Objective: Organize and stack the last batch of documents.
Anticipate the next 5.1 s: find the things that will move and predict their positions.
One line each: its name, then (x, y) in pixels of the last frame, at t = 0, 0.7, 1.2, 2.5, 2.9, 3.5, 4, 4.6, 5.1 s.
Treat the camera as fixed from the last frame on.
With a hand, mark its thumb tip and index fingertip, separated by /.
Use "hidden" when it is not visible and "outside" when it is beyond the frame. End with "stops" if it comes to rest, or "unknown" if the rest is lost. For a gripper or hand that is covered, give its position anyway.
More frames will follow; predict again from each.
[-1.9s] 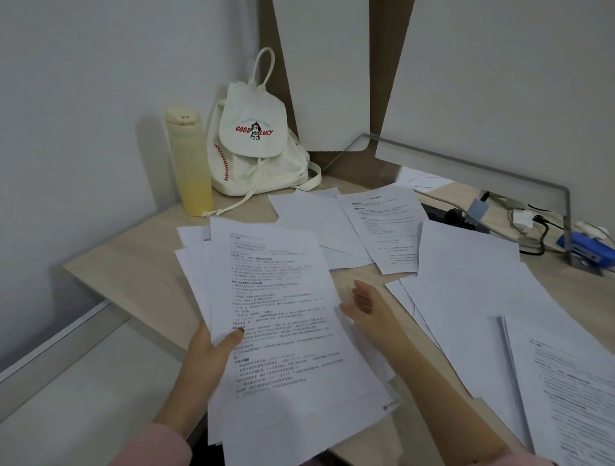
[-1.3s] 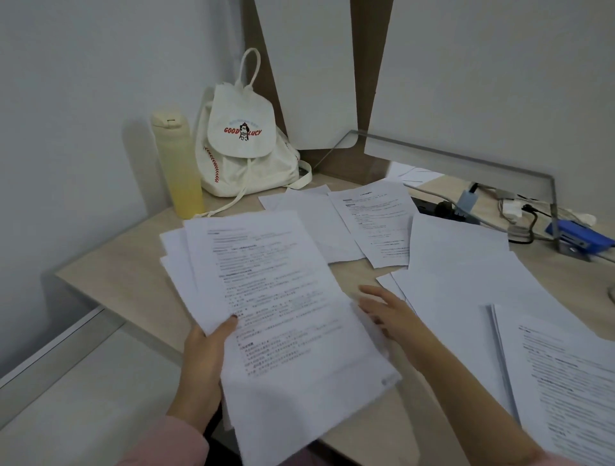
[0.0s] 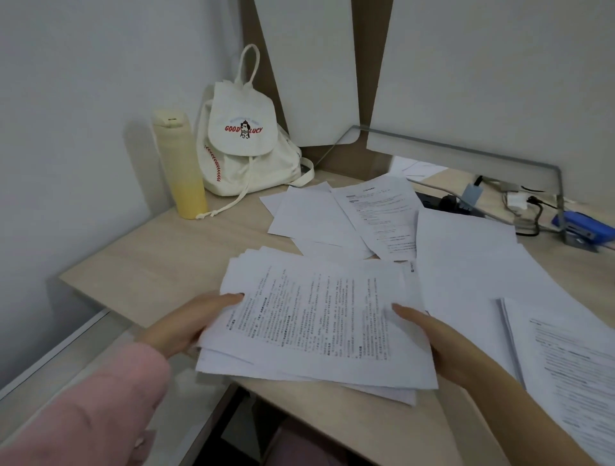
thick stack of printed papers: (315, 322) (367, 274) (376, 281) outside outside outside outside (484, 312) (286, 278)
stack of printed papers: (567, 370) (567, 370) (567, 370) (567, 370) (567, 370) outside hidden hidden hidden
left hand: (244, 296)/(252, 304) (266, 272)/(262, 251) (260, 276)/(263, 257) (507, 337)/(523, 323) (569, 387)/(573, 373) (544, 388)/(574, 403) (575, 291)/(574, 269) (380, 248)/(380, 253) (301, 313)/(301, 273)
right hand: (389, 308)/(375, 309) (441, 289)/(429, 271) (451, 295)/(438, 273) outside outside outside outside (503, 308)/(488, 289) (323, 285)/(314, 279)

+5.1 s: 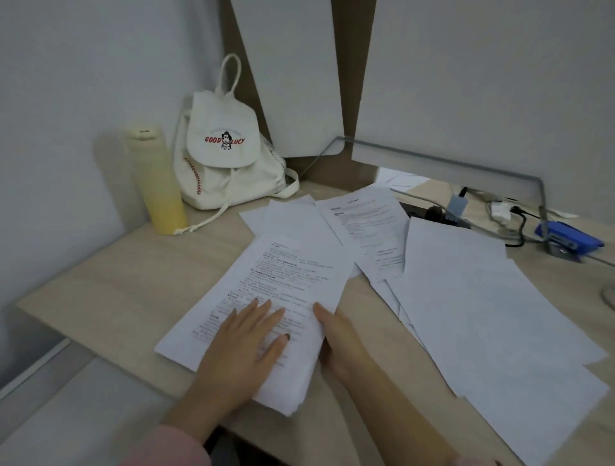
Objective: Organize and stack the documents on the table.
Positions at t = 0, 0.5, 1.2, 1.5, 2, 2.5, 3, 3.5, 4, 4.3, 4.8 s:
loose printed sheets: (476, 293) (485, 293) (538, 348) (534, 350) (526, 349) (539, 353) (550, 302) (526, 353) (528, 359) (487, 300) (487, 300)
printed sheet with text boxes: (543, 404) (543, 404) (543, 404) (543, 404) (543, 404) (543, 404) (421, 395) (414, 385) (468, 336) (484, 406) (486, 390)
left hand: (282, 344)/(284, 295) (294, 339)/(281, 317) (433, 350)/(398, 303) (418, 352)/(404, 338) (412, 350)/(415, 352) (455, 372)/(462, 389) (366, 329)/(364, 315) (363, 309)/(365, 294) (575, 264)/(575, 213) (559, 354)/(528, 323) (426, 348)/(398, 311)
right hand: (308, 306)/(299, 299) (426, 352)/(446, 318) (482, 430)/(486, 374) (468, 428)/(476, 378) (493, 439)/(462, 367) (479, 398)/(467, 362) outside (613, 433)/(613, 392) (578, 421)/(570, 393) (585, 411)/(555, 399) (571, 424)/(559, 416)

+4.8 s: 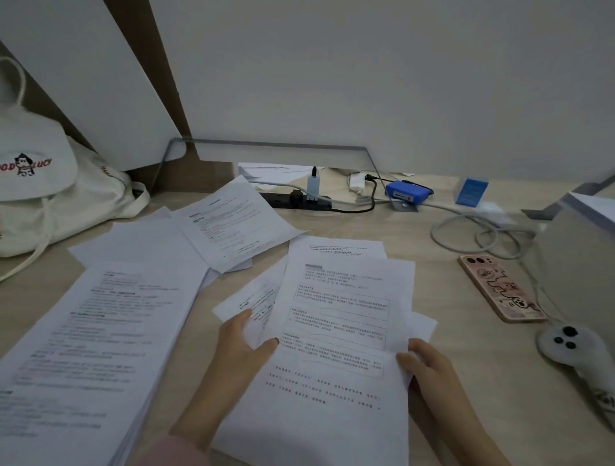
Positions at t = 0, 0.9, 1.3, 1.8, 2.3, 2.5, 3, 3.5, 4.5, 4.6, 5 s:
loose printed sheets: (259, 298) (300, 315) (260, 310) (252, 336) (222, 304) (222, 304) hidden hidden hidden hidden hidden
printed sheet with text boxes: (332, 356) (409, 326) (351, 322) (346, 343) (305, 346) (305, 346) (305, 346) hidden hidden hidden hidden
printed worksheet: (234, 224) (234, 224) (234, 224) (234, 224) (234, 224) (229, 219) (302, 293) (330, 363) (285, 338) stops
left hand: (274, 336)/(250, 307) (276, 356)/(273, 311) (282, 357)/(270, 304) (264, 342)/(234, 293) (275, 340)/(252, 296) (278, 346)/(257, 317) (261, 326)/(226, 290) (269, 349)/(246, 296) (267, 343)/(263, 324) stops
right hand: (396, 359)/(384, 357) (471, 310)/(461, 312) (362, 289)/(402, 276) (379, 307)/(380, 308) (262, 266)/(255, 265) (269, 261)/(252, 240) (358, 348)/(334, 353) (389, 404)/(379, 421) (206, 278)/(217, 250) (204, 277)/(217, 250) (221, 256)/(247, 245)

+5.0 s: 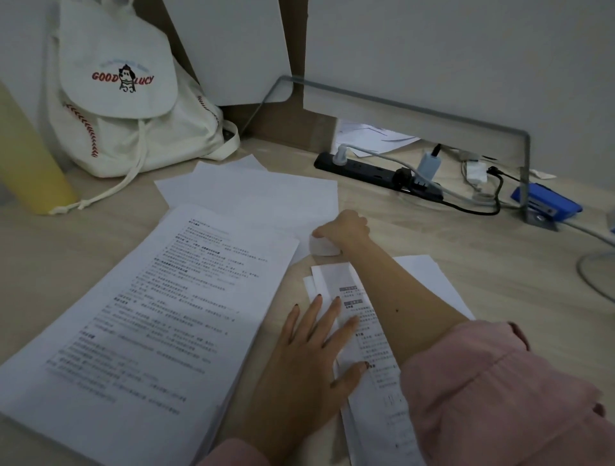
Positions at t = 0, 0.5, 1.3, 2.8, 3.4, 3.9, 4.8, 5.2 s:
small bunch of printed sheets: (259, 197) (250, 199) (444, 161) (437, 356) (440, 349) (544, 441) (469, 442) (529, 346)
left hand: (362, 358)/(350, 327) (363, 358)/(352, 321) (358, 358)/(343, 328) (279, 368)/(291, 341) (331, 343)/(343, 316) (369, 386)/(337, 327) (394, 366)/(386, 338) (419, 293)/(421, 271)
right hand: (312, 231)/(339, 223) (309, 233)/(313, 235) (547, 188)/(550, 214) outside/(593, 346) (524, 363)/(502, 353) outside/(599, 442) (515, 401)/(516, 389) (608, 364)/(611, 327)

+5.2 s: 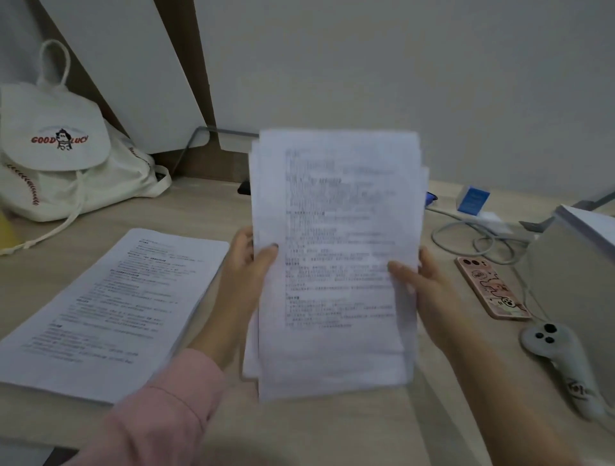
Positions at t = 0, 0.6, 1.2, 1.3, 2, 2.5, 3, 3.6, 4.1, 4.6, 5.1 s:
thick stack of printed papers: (117, 307) (117, 307) (117, 307) (117, 307) (117, 307) (117, 307) (117, 307) (117, 307) (139, 325) (185, 317) (231, 210)
small bunch of printed sheets: (336, 259) (325, 225) (340, 217) (346, 211) (311, 270) (307, 298) (259, 273) (109, 302) (114, 311) hidden hidden
left hand: (276, 243)/(276, 230) (269, 230)/(263, 210) (253, 276)/(249, 269) (240, 270)/(242, 266) (237, 278)/(232, 257) (230, 295)/(221, 267) (176, 281)/(180, 271) (89, 338)/(95, 323) (48, 303)/(36, 283) (104, 341)/(95, 313) (149, 214)/(146, 195)
right hand: (388, 266)/(386, 245) (370, 240)/(360, 226) (376, 228)/(370, 216) (379, 225)/(375, 211) (384, 277)/(369, 255) (378, 305)/(372, 288) (332, 251)/(330, 238) (207, 297)/(222, 280) (189, 315)/(183, 315) (187, 302)/(192, 291) (259, 237)/(253, 219)

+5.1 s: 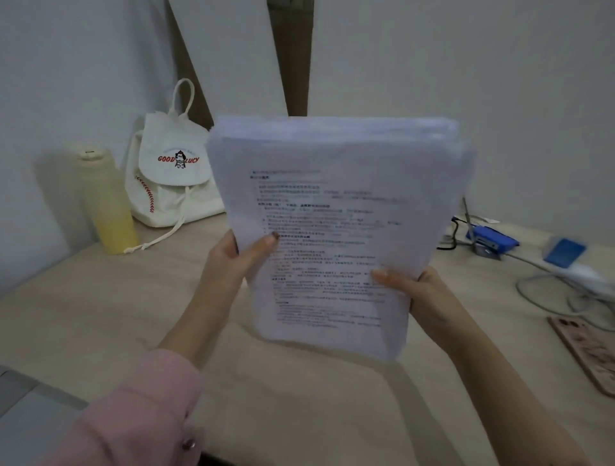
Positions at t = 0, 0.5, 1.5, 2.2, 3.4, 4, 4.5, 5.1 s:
thick stack of printed papers: (332, 240) (343, 293) (343, 261) (376, 315) (385, 333) (391, 337) (381, 322) (365, 308)
left hand: (281, 241)/(275, 222) (312, 282)/(305, 265) (323, 166)/(309, 160) (290, 306)/(284, 280) (298, 254)/(298, 257) (297, 263)/(289, 245) (302, 292)/(301, 286) (302, 279)/(313, 276)
right hand: (374, 273)/(365, 254) (386, 300)/(379, 271) (477, 308)/(439, 292) (457, 328)/(455, 305) (470, 358)/(469, 333) (503, 367)/(463, 332) (481, 336)/(451, 315) (422, 332)/(417, 319)

